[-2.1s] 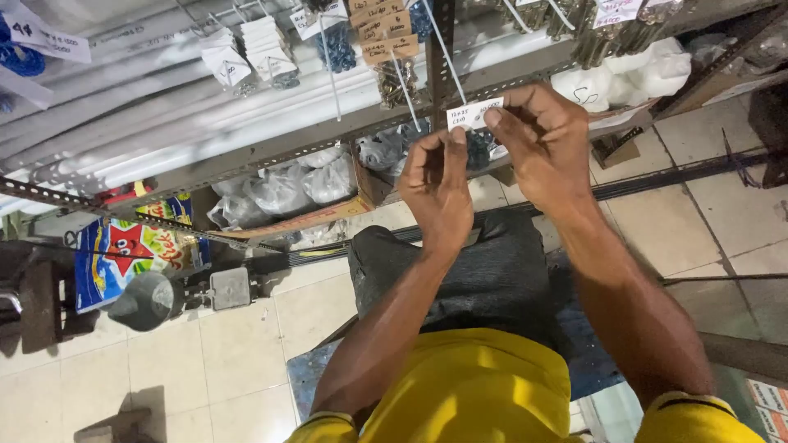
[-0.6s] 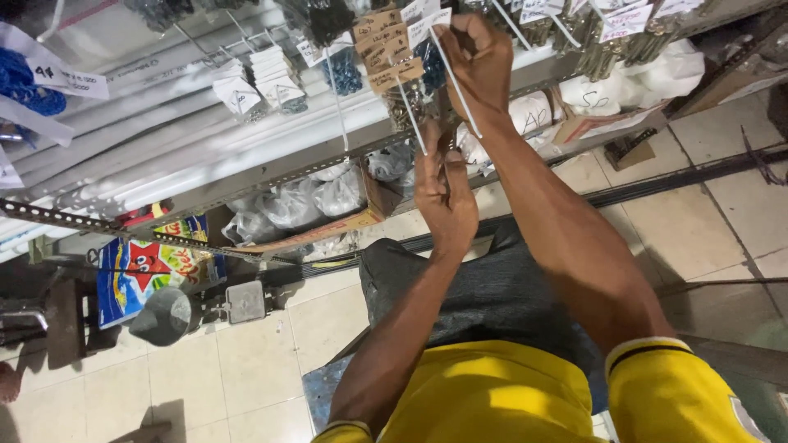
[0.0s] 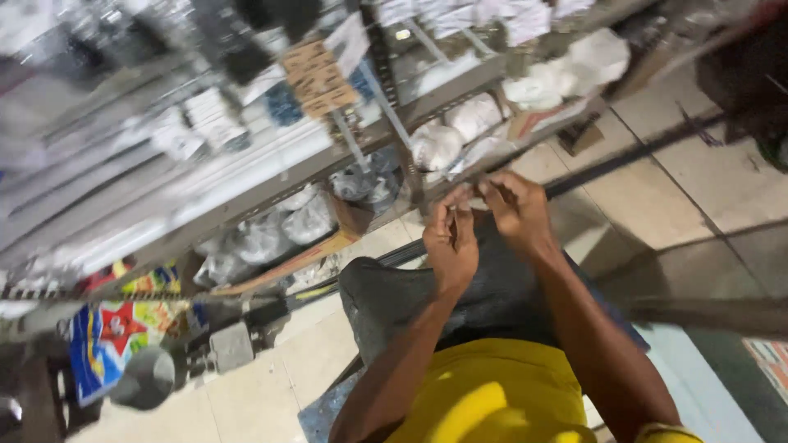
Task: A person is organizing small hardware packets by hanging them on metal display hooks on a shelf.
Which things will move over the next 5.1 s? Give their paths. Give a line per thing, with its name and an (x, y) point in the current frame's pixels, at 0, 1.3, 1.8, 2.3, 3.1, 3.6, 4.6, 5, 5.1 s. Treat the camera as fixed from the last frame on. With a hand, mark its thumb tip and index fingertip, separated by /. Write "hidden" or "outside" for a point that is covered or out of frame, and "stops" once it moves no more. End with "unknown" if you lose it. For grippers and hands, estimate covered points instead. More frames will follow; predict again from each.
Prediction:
packet of blue screws with white label: hidden hidden hidden (651, 197) (419, 139) (416, 138) (377, 80) (367, 59) (362, 52)
left hand: (462, 205)/(462, 186) outside (766, 321)/outside (562, 210)/(554, 159) (407, 138)/(415, 142) (403, 144)/(411, 146) (393, 144)/(380, 121) (407, 123)/(375, 92) (386, 106)/(364, 70)

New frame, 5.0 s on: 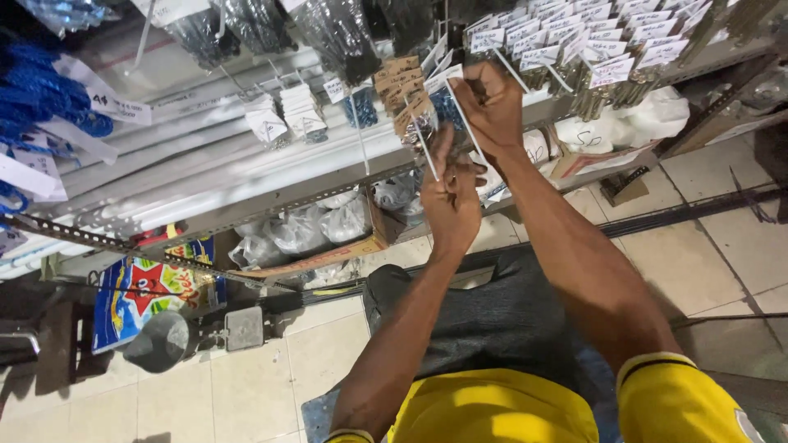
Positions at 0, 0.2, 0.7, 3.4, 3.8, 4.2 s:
packet of blue screws with white label: hidden hidden hidden (714, 302) (504, 212) (479, 180)
left hand: (473, 161)/(448, 127) (459, 144)/(443, 106) (456, 131)/(438, 88) (691, 318)/(692, 277) (497, 201)/(505, 209) (464, 178)/(471, 180)
right hand: (455, 79)/(459, 90) (452, 74)/(454, 81) (454, 79)/(454, 77) (707, 285)/(701, 275) (518, 196)/(520, 198) (492, 160)/(493, 169)

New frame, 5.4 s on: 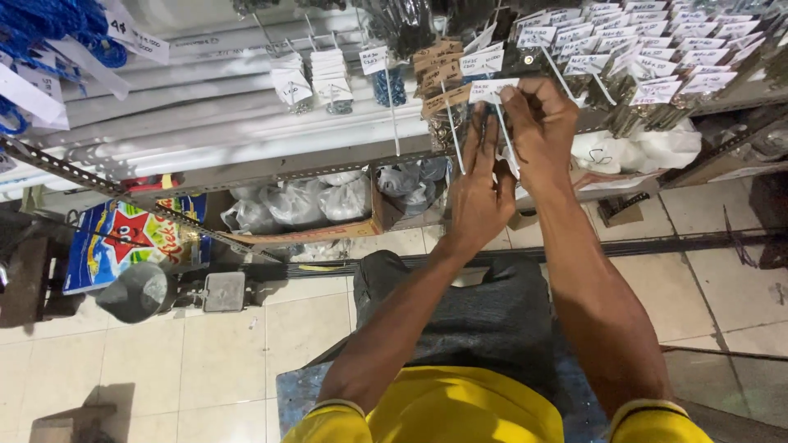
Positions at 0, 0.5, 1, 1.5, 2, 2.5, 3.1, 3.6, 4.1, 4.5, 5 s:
packet of blue screws with white label: (492, 105) (486, 88) (484, 96) stops
packet of blue screws with white label: hidden hidden hidden outside outside outside outside (651, 291) (512, 264) (423, 217) (392, 183)
left hand: (500, 173)/(489, 117) (509, 139)/(498, 89) (590, 262)/(608, 232) outside outside outside outside (633, 276)/(630, 280) (490, 252)/(496, 257) (404, 207)/(417, 211) (382, 171)/(394, 177)
right hand: (505, 90)/(506, 99) (515, 87)/(511, 87) (606, 245)/(604, 238) outside outside outside outside (674, 278)/(680, 280) (545, 260)/(557, 246) (447, 245)/(439, 208) (415, 223)/(409, 173)

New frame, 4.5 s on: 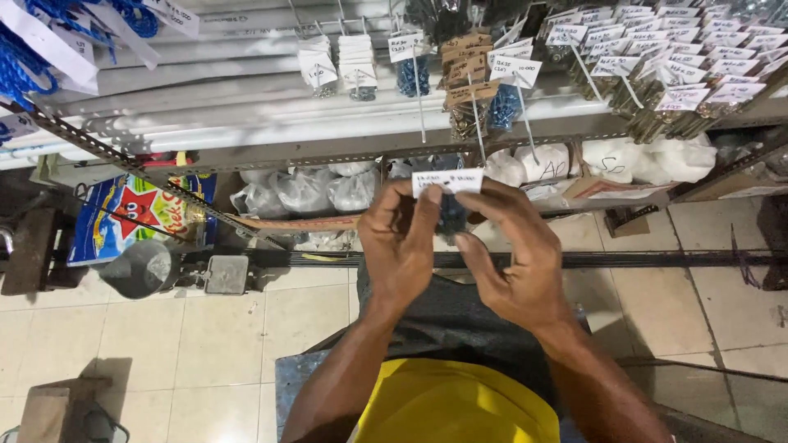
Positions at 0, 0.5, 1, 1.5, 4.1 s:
packet of blue screws with white label: (448, 201) (424, 165) (427, 158) (419, 96) (414, 85)
left hand: (427, 192)/(438, 197) (408, 156)/(419, 163) (410, 146)/(420, 153) (405, 88)/(415, 92) (724, 415)/(732, 401)
right hand: (467, 232)/(463, 195) (437, 208)/(436, 159) (436, 195)/(435, 145) (448, 241)/(440, 205) (720, 420)/(717, 392)

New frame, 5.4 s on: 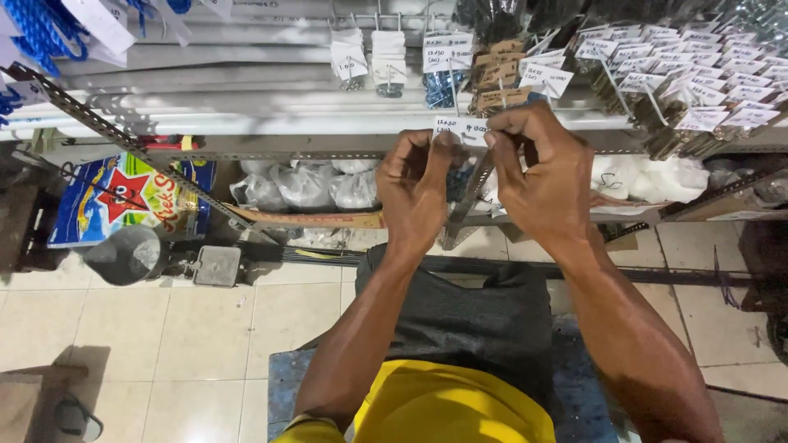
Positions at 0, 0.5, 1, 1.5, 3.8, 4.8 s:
packet of blue screws with white label: (461, 150) (450, 97) (444, 80) stops
left hand: (444, 133)/(457, 151) (434, 90)/(442, 100) (440, 76)/(433, 82) (497, 232)/(482, 205) outside (466, 177)/(469, 172)
right hand: (496, 132)/(492, 129) (525, 167)/(518, 170) (554, 239)/(551, 225) (613, 313)/(614, 308) unknown

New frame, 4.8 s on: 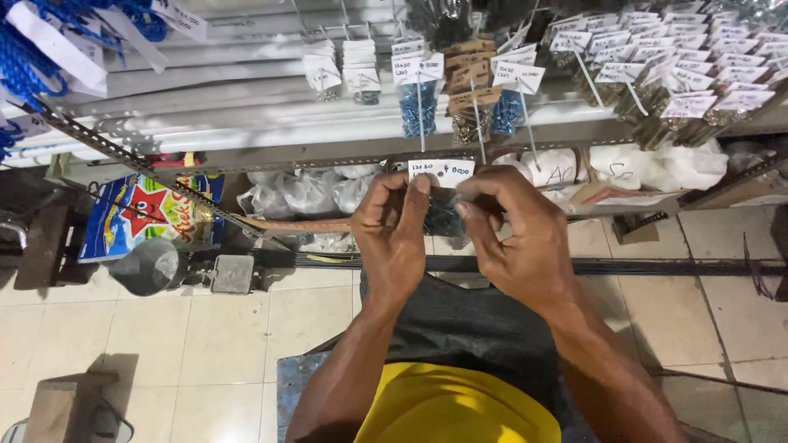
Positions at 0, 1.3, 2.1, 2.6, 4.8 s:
packet of blue screws with white label: (442, 194) (421, 104) stops
left hand: (421, 189)/(427, 183) (402, 103)/(406, 107) (434, 202)/(422, 186) outside (737, 326)/(749, 313)
right hand: (464, 204)/(463, 189) (448, 242)/(434, 220) (491, 279)/(481, 266) outside (757, 331)/(742, 324)

